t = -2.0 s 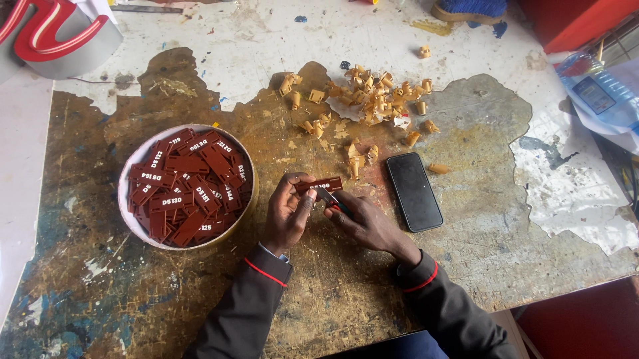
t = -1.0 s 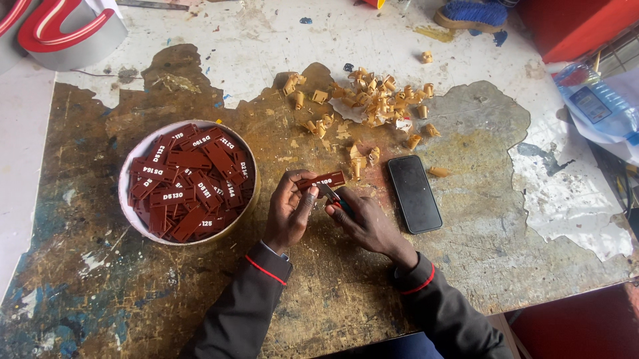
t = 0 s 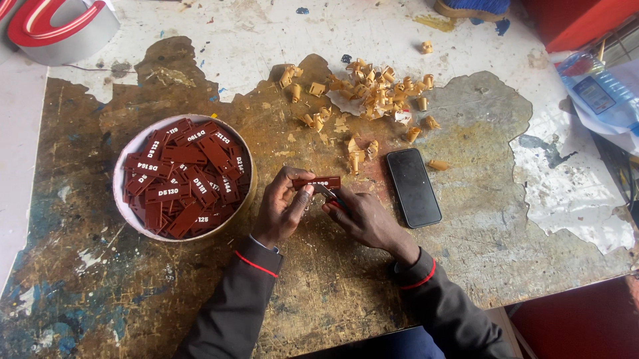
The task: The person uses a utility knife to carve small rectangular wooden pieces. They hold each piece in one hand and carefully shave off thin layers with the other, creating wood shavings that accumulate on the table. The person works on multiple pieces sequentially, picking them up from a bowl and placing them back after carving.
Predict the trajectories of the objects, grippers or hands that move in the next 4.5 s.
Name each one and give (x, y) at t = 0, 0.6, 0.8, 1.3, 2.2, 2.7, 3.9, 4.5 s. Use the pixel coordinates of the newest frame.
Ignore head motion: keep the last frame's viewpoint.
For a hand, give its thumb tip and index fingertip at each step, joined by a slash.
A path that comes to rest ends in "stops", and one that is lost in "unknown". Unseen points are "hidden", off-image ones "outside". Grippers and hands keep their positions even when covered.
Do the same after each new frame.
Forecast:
dark red rectangular tag marked DS 109: (316, 183) (315, 173) (311, 169) (324, 181) (330, 183) (322, 180) stops
teal and red utility knife: (344, 207) (342, 204) (343, 203) (366, 191) (367, 190) (357, 197) (351, 202) (351, 201)
left hand: (309, 186)/(311, 178) (308, 184)/(308, 165) (309, 183)/(308, 160) (317, 193)/(320, 169) (334, 197)/(330, 172) (322, 188)/(326, 181) (323, 194)/(328, 185) (324, 190)/(329, 185)
right hand: (329, 208)/(330, 203) (329, 208)/(331, 205) (328, 206)/(330, 203) (344, 185)/(349, 171) (346, 185)/(358, 171) (336, 194)/(343, 181) (332, 199)/(338, 190) (332, 199)/(338, 190)

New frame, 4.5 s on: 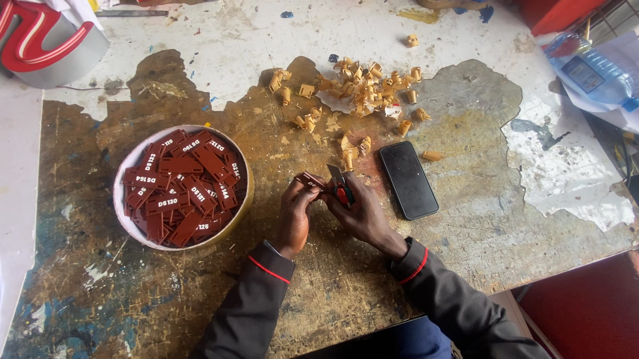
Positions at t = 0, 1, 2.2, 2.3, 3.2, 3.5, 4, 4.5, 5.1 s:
dark red rectangular tag marked DS 109: (313, 182) (314, 183) (312, 186) (317, 182) (319, 177) (312, 177) (301, 173) stops
left hand: (318, 188)/(323, 183) (321, 197)/(323, 184) (289, 173)/(304, 177) (279, 169)/(301, 173) (326, 190)/(326, 183) (317, 183)/(318, 178) (307, 176)/(308, 173) (308, 180)/(308, 176) (311, 182)/(310, 180)

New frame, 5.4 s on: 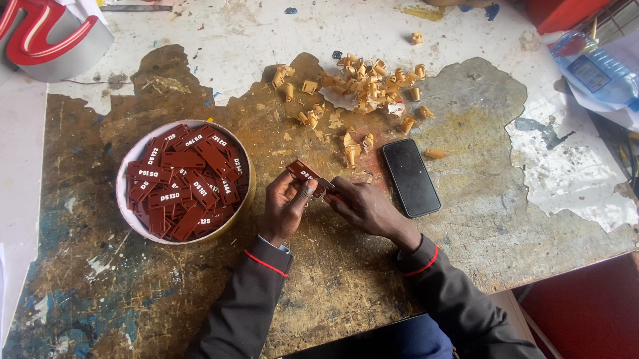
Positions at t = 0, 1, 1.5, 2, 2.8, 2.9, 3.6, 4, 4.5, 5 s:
left hand: (313, 181)/(313, 179) (312, 182)/(312, 179) (314, 182)/(314, 178) (314, 182)/(314, 179) (316, 183)/(315, 179) (316, 183)/(316, 180) (317, 181)/(290, 143) (314, 182)/(288, 139) (315, 181)/(310, 155) (316, 180)/(315, 158)
right hand: (332, 200)/(334, 198) (331, 198)/(332, 194) (328, 197)/(332, 195) (331, 199)/(332, 196) (331, 200)/(333, 197) (329, 200)/(334, 197) (334, 186)/(337, 190) (333, 191)/(339, 189) stops

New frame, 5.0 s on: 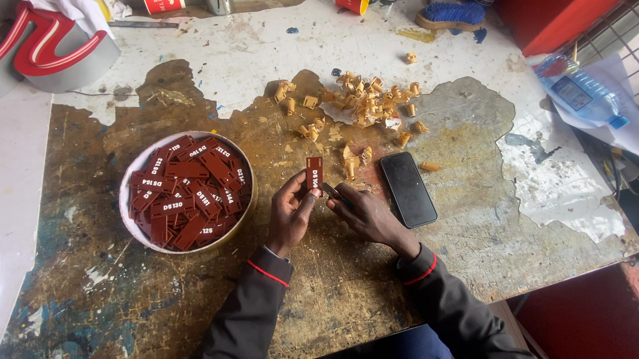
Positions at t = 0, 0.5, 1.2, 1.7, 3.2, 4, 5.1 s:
dark red rectangular tag marked DS 109: (315, 177) (314, 178) (313, 179) (313, 180) (306, 173) (325, 184) (334, 184)
left hand: (317, 190)/(316, 169) (315, 190)/(316, 171) (315, 189)/(315, 172) (314, 191)/(316, 174) (316, 192)/(292, 147) (333, 205)/(314, 155) (332, 202)/(337, 188)
right hand: (333, 202)/(337, 205) (333, 204)/(334, 206) (333, 204)/(336, 208) (330, 207)/(334, 207) (333, 201)/(335, 210) (331, 200)/(333, 188) (332, 193)/(337, 188)

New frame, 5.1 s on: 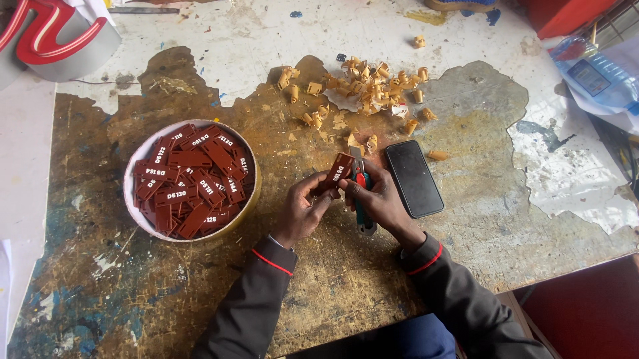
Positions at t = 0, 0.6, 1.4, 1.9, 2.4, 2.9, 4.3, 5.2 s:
dark red rectangular tag marked DS 109: (337, 174) (336, 174) (336, 175) (323, 186) (319, 180) (311, 173) (321, 175) (323, 168)
left hand: (336, 192)/(341, 177) (327, 179)/(334, 180) (329, 191)/(329, 167) (329, 191)/(323, 165) (302, 170)/(298, 166) (291, 165)/(297, 157) (321, 179)/(312, 160) (320, 179)/(318, 161)
right hand: (336, 183)/(341, 178) (334, 186)/(339, 182) (336, 187)/(339, 180) (332, 200)/(333, 193) (336, 191)/(337, 188) (337, 173)/(347, 151) (341, 182)/(340, 175) (342, 175)/(344, 164)

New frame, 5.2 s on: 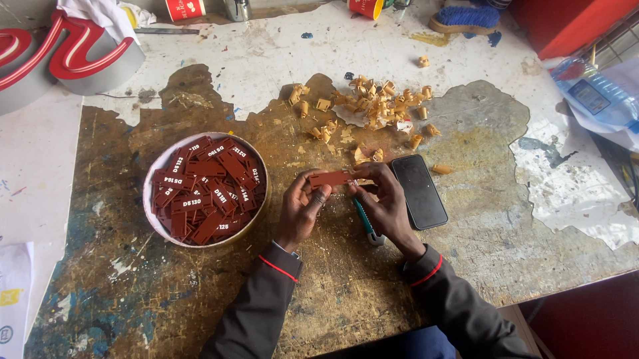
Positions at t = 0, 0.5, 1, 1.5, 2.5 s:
dark red rectangular tag marked DS 109: (330, 178) (330, 180) (347, 167) (352, 163) (320, 160)
left hand: (328, 188)/(326, 172) (328, 190)/(323, 172) (308, 193)/(298, 151) (324, 200)/(295, 143) (311, 196)/(317, 168)
right hand: (349, 186)/(351, 175) (349, 188)/(348, 166) (366, 173)/(363, 174) (370, 170)/(366, 172) (338, 168)/(336, 166)

